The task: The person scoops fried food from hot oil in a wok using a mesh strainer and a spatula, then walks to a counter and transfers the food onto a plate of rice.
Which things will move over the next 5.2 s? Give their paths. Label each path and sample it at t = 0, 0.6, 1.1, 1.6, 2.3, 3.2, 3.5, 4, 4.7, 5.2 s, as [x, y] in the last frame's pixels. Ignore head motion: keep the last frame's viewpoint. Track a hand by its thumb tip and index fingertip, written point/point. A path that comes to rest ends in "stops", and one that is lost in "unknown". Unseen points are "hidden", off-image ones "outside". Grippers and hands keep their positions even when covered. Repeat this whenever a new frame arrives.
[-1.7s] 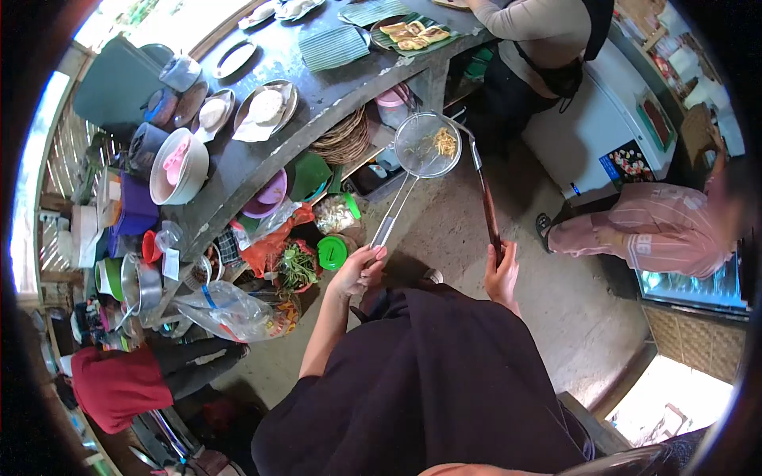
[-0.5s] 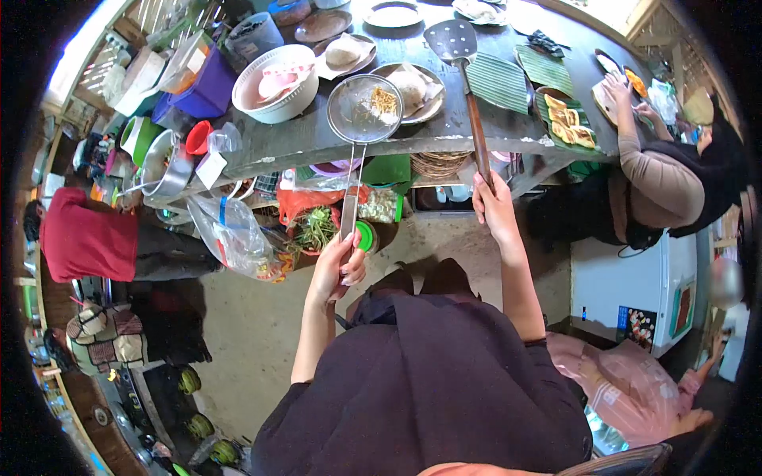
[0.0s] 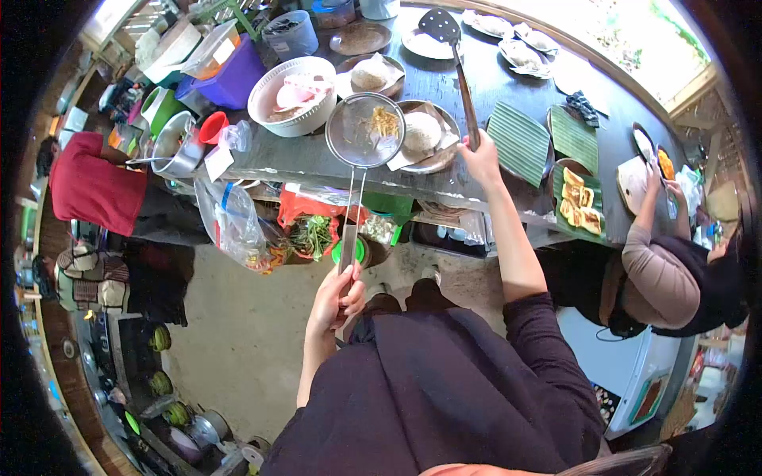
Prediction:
wire mesh strainer: [363, 149] [354, 142] [357, 134] [366, 135] [383, 133] [381, 131] stops
slotted spatula with wooden handle: [462, 79] [472, 80] [477, 102] [450, 138] [426, 168] [431, 163] [429, 162] [437, 159] [442, 165] [432, 167]
golden fried food bits: [383, 123] [372, 112] [375, 111] [380, 115] [399, 123] [400, 121] [401, 121] [407, 130] stops
left hand: [348, 263]/[353, 274] [354, 252]/[362, 261] [355, 243]/[360, 251] [375, 251]/[376, 245] [404, 258]/[401, 241] [405, 261]/[399, 244] [402, 262]/[397, 246] [403, 264]/[396, 246] [399, 263]/[394, 247] [391, 263]/[390, 242]
right hand: [459, 142]/[469, 141] [460, 140]/[469, 132] [476, 171]/[479, 177] [484, 197]/[488, 195] [448, 232]/[454, 234] [450, 226]/[453, 229] [448, 224]/[454, 224] [457, 220]/[463, 218] [461, 230]/[466, 227] [447, 232]/[451, 234]

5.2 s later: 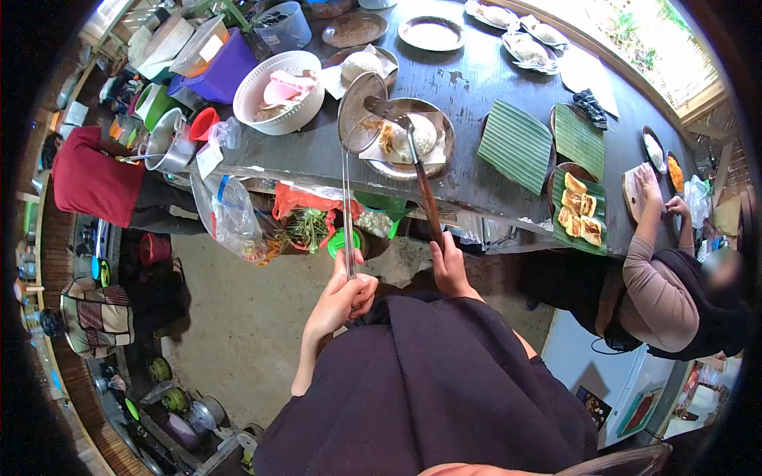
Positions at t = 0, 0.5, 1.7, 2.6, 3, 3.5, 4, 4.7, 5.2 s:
wire mesh strainer: [356, 132] [353, 132] [355, 129] [360, 128] [364, 119] [363, 114] [365, 112] [372, 109] [378, 104]
slotted spatula with wooden handle: [420, 170] [413, 171] [419, 174] [427, 173] [429, 171] [431, 170] [434, 168] [435, 163] [440, 161]
right hand: [433, 240]/[438, 241] [427, 243]/[433, 244] [434, 244]/[439, 244] [438, 245]/[445, 244] [442, 247]/[448, 246] [444, 245]/[449, 243] [445, 245]/[451, 244] [448, 237]/[454, 236] [452, 235]/[457, 235]

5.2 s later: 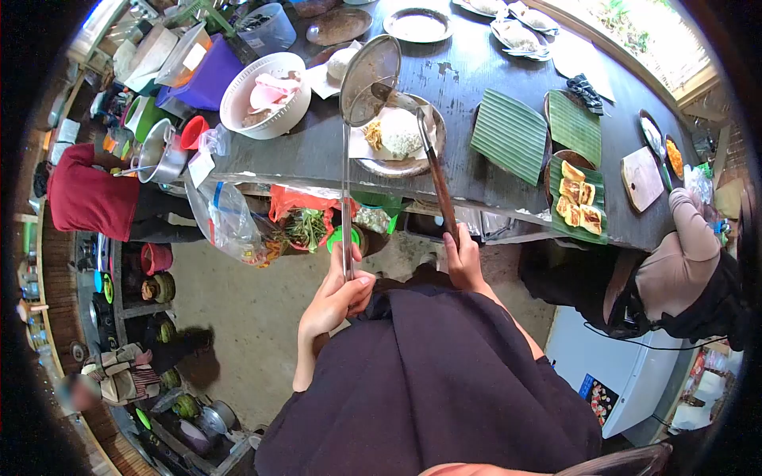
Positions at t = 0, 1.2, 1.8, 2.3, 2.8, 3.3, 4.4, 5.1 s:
wire mesh strainer: [361, 104] [356, 104] [355, 104] [354, 104] [349, 102] [338, 105] [341, 96] [341, 94]
slotted spatula with wooden handle: [431, 156] [429, 165] [430, 157] [438, 144] [448, 142] [443, 154] [446, 156] [460, 138]
right hand: [447, 231]/[452, 231] [444, 243]/[450, 241] [443, 234]/[449, 233] [451, 223]/[458, 220] [474, 213]/[480, 215] [475, 223]/[481, 222] [475, 225]/[480, 224] [481, 207]/[484, 212]

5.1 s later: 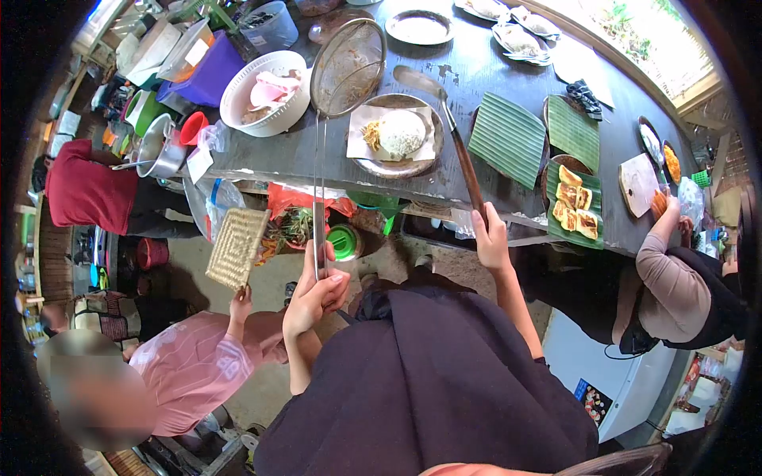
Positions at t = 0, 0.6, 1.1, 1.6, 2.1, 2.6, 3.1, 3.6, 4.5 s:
wire mesh strainer: [339, 93] [338, 88] [335, 87] [333, 101] [347, 112] [357, 146] [302, 273] [285, 457] outside
slotted spatula with wooden handle: [457, 139] [465, 138] [449, 144] [435, 157] [447, 141] [431, 131] [372, 213] [295, 419] [233, 465]
left hand: [340, 274]/[335, 248] [338, 273]/[334, 244] [335, 270]/[330, 237] [339, 259]/[334, 237] [349, 255]/[350, 239] [365, 296]/[367, 280] [352, 389]/[349, 379] outside outside
right hand: [476, 209]/[479, 214] [477, 209]/[479, 216] [472, 215]/[475, 220] [465, 224]/[471, 225] [472, 214]/[476, 218] [462, 207]/[464, 213] [424, 279]/[427, 281] [346, 426]/[354, 417] [252, 461]/[255, 453]

